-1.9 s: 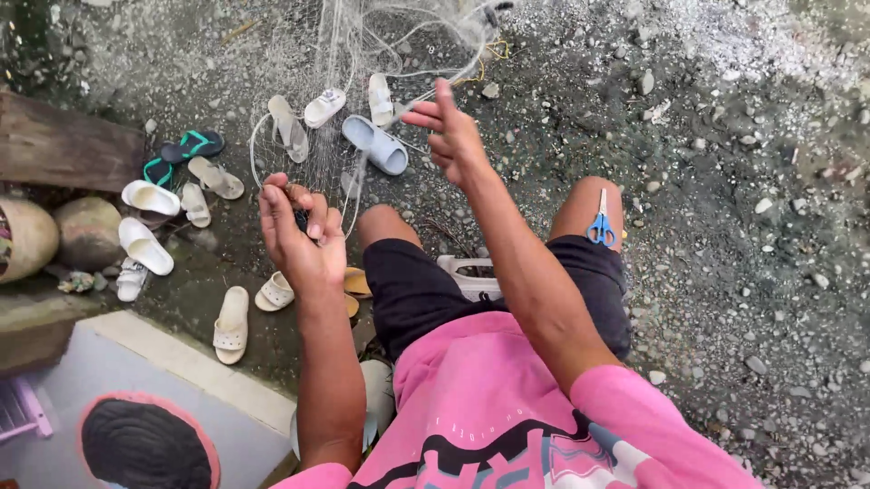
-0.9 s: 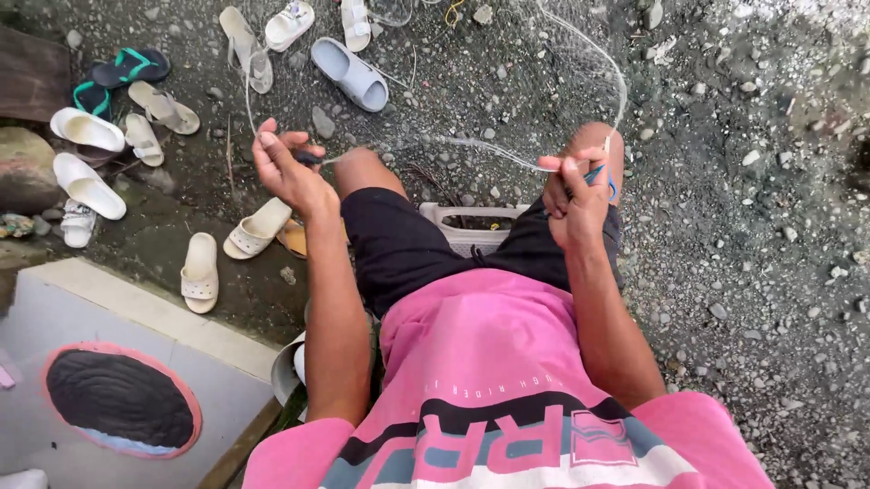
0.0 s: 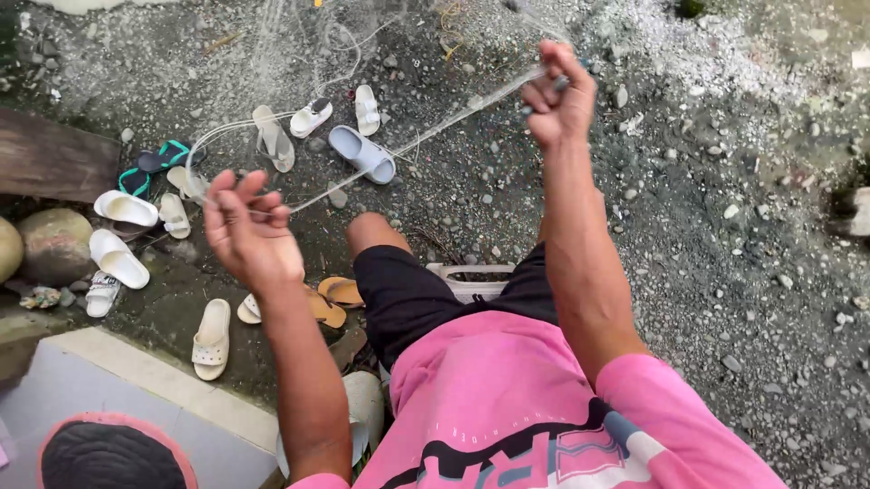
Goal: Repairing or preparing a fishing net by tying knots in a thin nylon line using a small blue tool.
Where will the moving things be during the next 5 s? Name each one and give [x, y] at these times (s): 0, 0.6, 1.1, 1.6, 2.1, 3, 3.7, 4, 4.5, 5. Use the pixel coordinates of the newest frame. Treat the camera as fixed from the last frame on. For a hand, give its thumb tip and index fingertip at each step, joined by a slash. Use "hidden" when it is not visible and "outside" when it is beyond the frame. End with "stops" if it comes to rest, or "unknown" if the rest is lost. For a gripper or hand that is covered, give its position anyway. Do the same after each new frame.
translucent nylon fishing net with white edge line: [415, 140] [473, 220] [470, 206] [466, 209] [433, 62] outside [486, 208] [472, 213] [463, 208] [481, 134]
small blue netting needle: [588, 218] [668, 225] [668, 220] [673, 217] [444, 238] hidden [699, 210] [697, 205] [650, 215] [548, 223]
left hand: [228, 194]/[230, 177] [294, 225]/[297, 215] [251, 209]/[251, 196] [266, 211]/[269, 197] [403, 215]/[415, 203] [57, 266]/[72, 237] [291, 212]/[300, 205] [273, 213]/[283, 206] [234, 208]/[245, 200] [448, 177]/[468, 166]
right hand: [552, 46]/[551, 46] [658, 206]/[660, 207] [662, 200]/[663, 200] [668, 194]/[666, 202] [409, 234]/[422, 232] outside [699, 188]/[688, 180] [704, 187]/[693, 177] [645, 194]/[631, 188] [534, 205]/[520, 201]

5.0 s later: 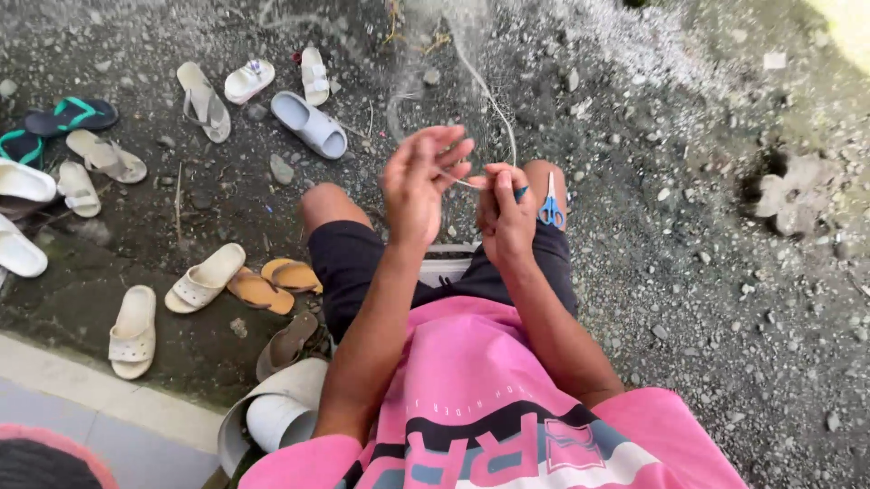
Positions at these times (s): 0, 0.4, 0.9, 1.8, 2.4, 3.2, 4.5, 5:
translucent nylon fishing net with white edge line: [455, 95] [400, 127] [451, 205] [477, 159] [413, 145] [408, 147] [396, 149] [408, 154]
small blue netting needle: [519, 193] [563, 73] [608, 216] [627, 176] [581, 194] [498, 226] [475, 202] [483, 214]
blue-handled scissors: [551, 205] [551, 205] [551, 205] [551, 205] [553, 192] [486, 222] [450, 188] [463, 198]
left hand: [423, 139]/[443, 129] [195, 177]/[205, 153] [297, 200]/[306, 184] [342, 179]/[347, 155] [401, 221]/[404, 200] [385, 219]/[389, 201] [383, 218]/[365, 216] [385, 215]/[366, 223]
right hand: [505, 174]/[491, 169] [553, 51]/[544, 49] [593, 193]/[595, 188] [622, 146]/[619, 146] [545, 197]/[561, 197] [459, 223]/[457, 212] [449, 188]/[432, 189] [462, 199]/[454, 190]

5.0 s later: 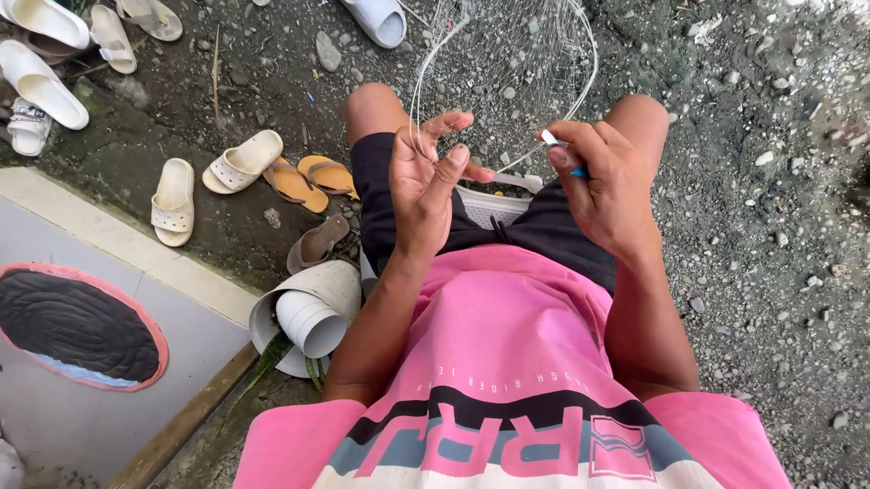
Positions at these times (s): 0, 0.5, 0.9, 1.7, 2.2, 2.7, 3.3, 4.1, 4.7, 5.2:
translucent nylon fishing net with white edge line: [503, 75] [483, 89] [472, 98] [486, 99] [480, 95] [495, 101] [491, 97] [474, 100] [475, 80] [471, 78]
small blue netting needle: [579, 173] [643, 172] [563, 193] [526, 191] [537, 171] [583, 178] [562, 154] [620, 118] [658, 136] [666, 144]
blue-handled scissors: [559, 147] [601, 170] [527, 172] [508, 156] [517, 157] [539, 159] [540, 174] [595, 145] [636, 167] [637, 166]
left hand: [458, 151]/[432, 157] [465, 171]/[433, 184] [456, 167]/[425, 173] [470, 176]/[441, 179] [451, 167]/[427, 173] [467, 172]/[435, 174] [467, 168]/[437, 169] [449, 161]/[423, 160] [456, 166]/[430, 154] [441, 152]/[419, 151]
right hand: [558, 147]/[549, 133] [617, 145]/[608, 145] [512, 180]/[524, 176] [503, 160]/[500, 159] [509, 160]/[494, 146] [519, 164]/[518, 150] [491, 158]/[498, 168] [564, 101]/[563, 112] [630, 142]/[646, 140] [629, 148]/[649, 151]

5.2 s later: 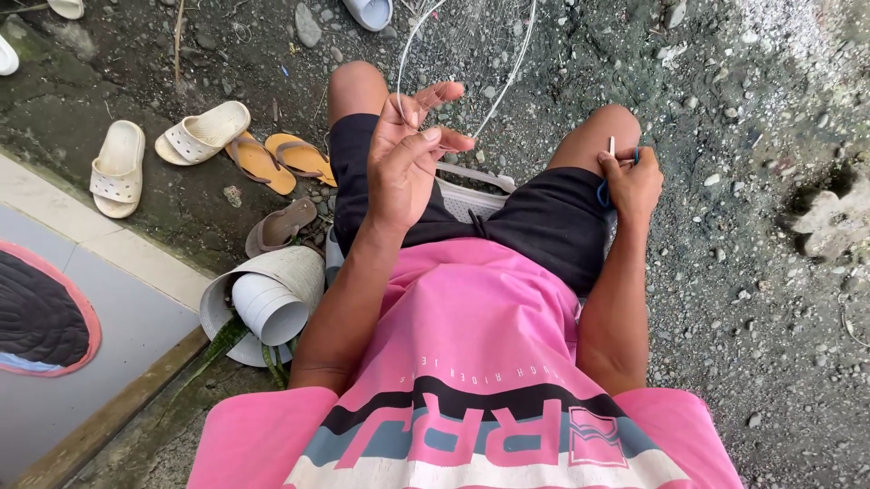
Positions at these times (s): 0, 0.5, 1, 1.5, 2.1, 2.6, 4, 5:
translucent nylon fishing net with white edge line: [472, 61] [503, 60] [524, 81] [529, 89] [560, 88] [568, 78] [522, 69] [512, 75]
small blue netting needle: [636, 155] [607, 142] [570, 166] [572, 176] [594, 178] [602, 175] [534, 171] [565, 143]
blue-handled scissors: [608, 174] [571, 184] [538, 190] [541, 198] [558, 200] [567, 197] [523, 134] [544, 166]
left hand: [434, 134]/[411, 130] [438, 105]/[445, 123] [465, 132]/[447, 134] [475, 143]/[455, 138] [493, 130]/[474, 134] [510, 117]/[480, 113] [492, 138]/[449, 146] [494, 132]/[449, 141]
right hand: [602, 155]/[620, 160] [582, 125]/[570, 102] [532, 142]/[526, 139] [534, 153]/[528, 151] [559, 154]/[551, 151] [567, 151]/[560, 150] [523, 120]/[528, 119] [511, 137]/[498, 145]

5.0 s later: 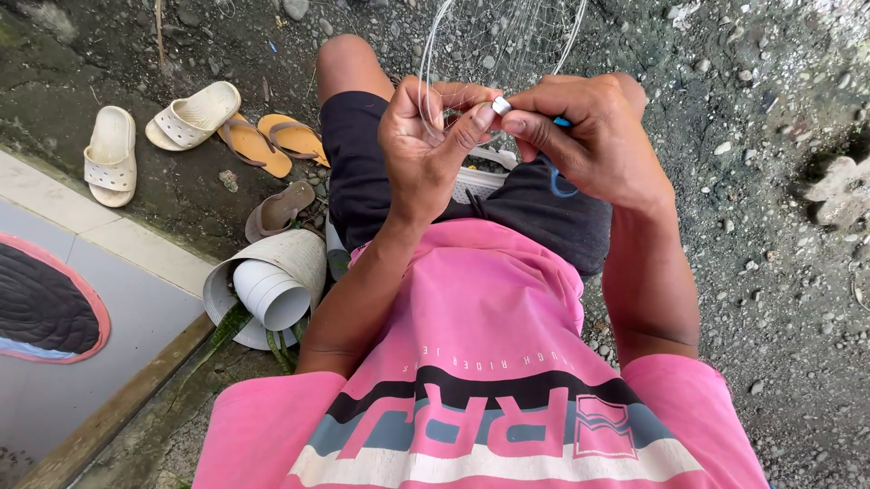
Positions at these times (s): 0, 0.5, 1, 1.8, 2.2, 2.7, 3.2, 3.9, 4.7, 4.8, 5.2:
translucent nylon fishing net with white edge line: [500, 48] [462, 26] outside outside outside outside outside outside outside stops
small blue netting needle: [560, 122] [639, 125] [676, 126] [638, 95] [594, 138] [623, 138] [586, 88] [628, 77] [586, 132] [579, 128] [565, 120]
blue-handled scissors: [538, 147] [602, 154] [632, 158] [630, 166] [628, 173] stops
left hand: [482, 112]/[436, 123] [429, 91]/[400, 99] [442, 70]/[411, 83] [472, 94]/[442, 20] [477, 97]/[422, 47] [487, 98]/[440, 52] [463, 64]/[459, 41] [502, 67]/[478, 68] [495, 116]/[504, 103] [492, 115]/[503, 104] [494, 103]/[506, 98]
right hand: [501, 117]/[489, 125] [628, 112]/[634, 103] [669, 114]/[665, 112] [580, 76]/[573, 42] [524, 106]/[523, 96] [556, 113]/[584, 63] [529, 55]/[522, 54] [585, 63]/[578, 64] [532, 108]/[528, 105] [528, 108]/[524, 108] [518, 100]/[514, 97]

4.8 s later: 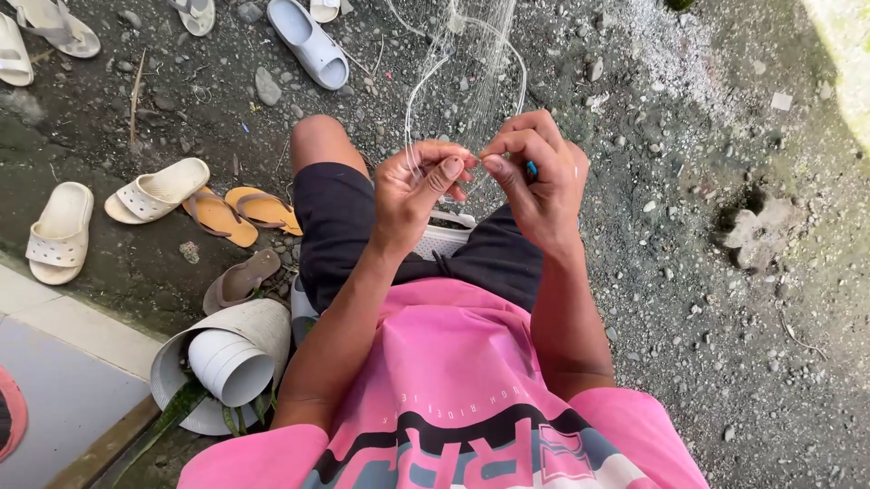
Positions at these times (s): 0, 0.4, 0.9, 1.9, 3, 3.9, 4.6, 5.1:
translucent nylon fishing net with white edge line: [470, 79] [473, 78] [464, 82] [455, 80] [455, 89] [459, 47] [467, 14] [464, 13]
small blue netting needle: [530, 167] [519, 163] [482, 151] [462, 168] [532, 125] hidden [430, 134] [425, 136]
left hand: [458, 163]/[467, 155] [459, 155]/[469, 152] [447, 154]/[457, 154] [439, 145]/[446, 145] [432, 144]/[437, 146] [422, 122]/[425, 150] [409, 124]/[416, 144] [415, 105]/[431, 119]
right hand: [489, 153]/[485, 154] [480, 148]/[476, 146] [482, 139]/[482, 131] [456, 156]/[501, 94] [507, 103]/[490, 104] [483, 157]/[441, 155] [421, 136]/[418, 122] [409, 144]/[415, 97]

